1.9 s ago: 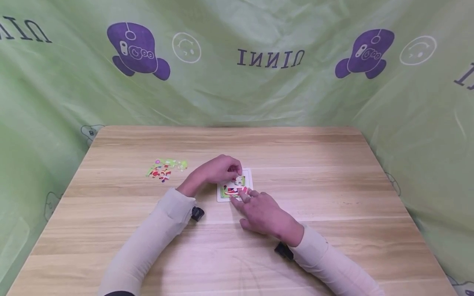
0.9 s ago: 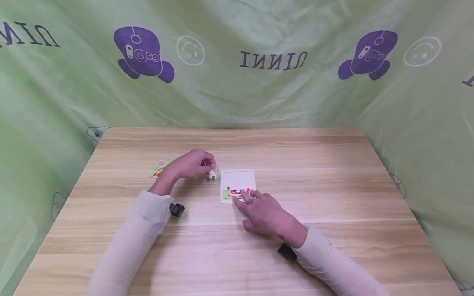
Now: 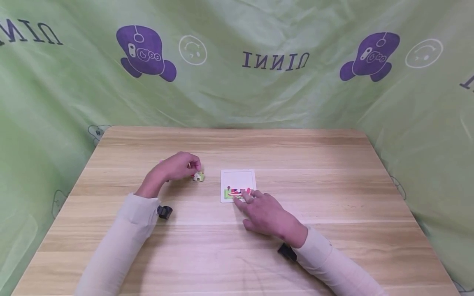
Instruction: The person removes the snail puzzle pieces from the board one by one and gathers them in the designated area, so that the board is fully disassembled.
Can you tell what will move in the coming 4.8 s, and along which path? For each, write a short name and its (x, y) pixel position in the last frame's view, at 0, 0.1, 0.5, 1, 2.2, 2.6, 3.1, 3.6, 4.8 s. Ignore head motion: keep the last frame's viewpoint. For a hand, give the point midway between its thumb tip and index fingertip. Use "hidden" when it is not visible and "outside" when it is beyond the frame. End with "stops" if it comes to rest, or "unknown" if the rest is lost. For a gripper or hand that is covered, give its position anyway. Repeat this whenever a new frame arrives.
white and green puzzle piece: (199, 176) (197, 176) (191, 176) (186, 175) (185, 177) (185, 178) hidden hidden (184, 179)
left hand: (195, 172) (194, 172) (187, 171) (183, 170) (181, 173) (184, 173) (198, 177) (217, 185) (229, 194)

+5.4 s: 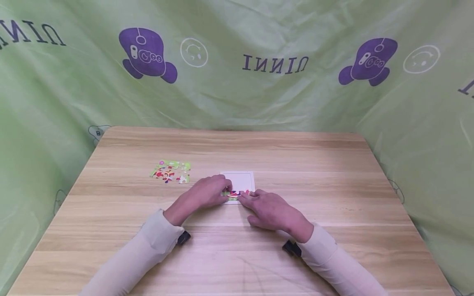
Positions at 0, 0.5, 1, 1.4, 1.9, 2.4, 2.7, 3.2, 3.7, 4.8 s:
green corner puzzle piece: (226, 194) (226, 194) (226, 194) (226, 194) (226, 194) (226, 194) (226, 194) (227, 194) (226, 196) (215, 192)
left hand: (228, 196) (229, 195) (228, 197) (228, 197) (230, 196) (229, 195) (228, 196) (229, 195) (227, 192) (215, 190)

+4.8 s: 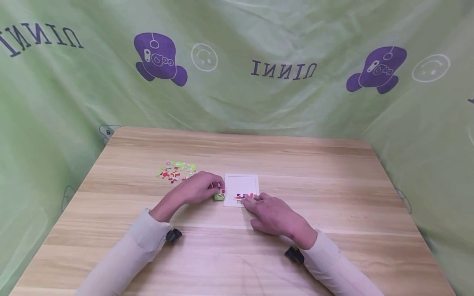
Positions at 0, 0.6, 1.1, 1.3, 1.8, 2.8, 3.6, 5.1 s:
green corner puzzle piece: (220, 193) (200, 193) (183, 190) (174, 190) (161, 188) (156, 184) (156, 185) (160, 183)
left hand: (220, 191) (200, 189) (183, 186) (175, 185) (161, 183) (156, 176) (156, 179) (163, 179)

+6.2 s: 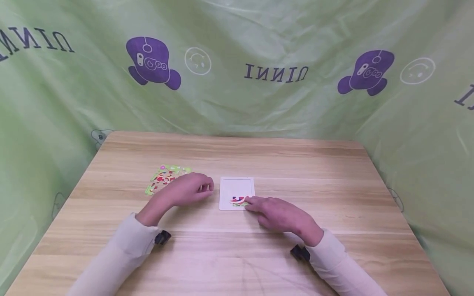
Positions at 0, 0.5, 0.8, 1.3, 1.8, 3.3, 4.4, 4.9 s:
red and purple striped puzzle piece: (237, 201) (237, 201) (237, 201) (237, 201) (237, 201) (240, 201) (229, 194) (212, 187)
left hand: (209, 193) (230, 196) (234, 203) (234, 206) (233, 204) (236, 202) (225, 192) (209, 184)

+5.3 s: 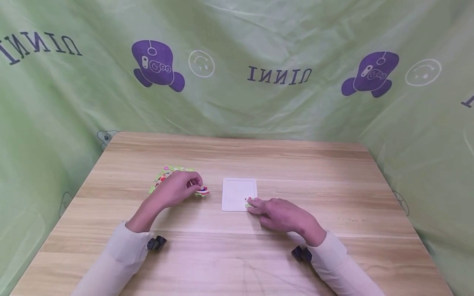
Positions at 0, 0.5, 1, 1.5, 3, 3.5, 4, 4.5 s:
red and purple striped puzzle piece: (202, 191) (192, 191) (181, 189) (172, 188) (169, 192) stops
left hand: (200, 188) (190, 188) (177, 186) (168, 183) (166, 192) (180, 190) (211, 198) (233, 200)

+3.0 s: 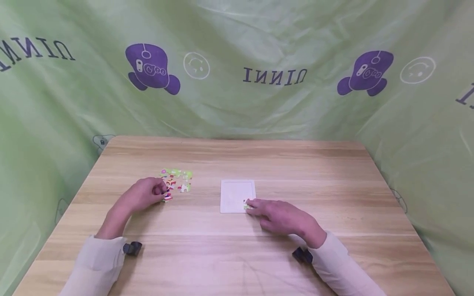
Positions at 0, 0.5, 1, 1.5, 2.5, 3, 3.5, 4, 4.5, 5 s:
left hand: (163, 196) (177, 193) (208, 200) (231, 202) (245, 205) (244, 206) (245, 205) (247, 204) (245, 199) (243, 198)

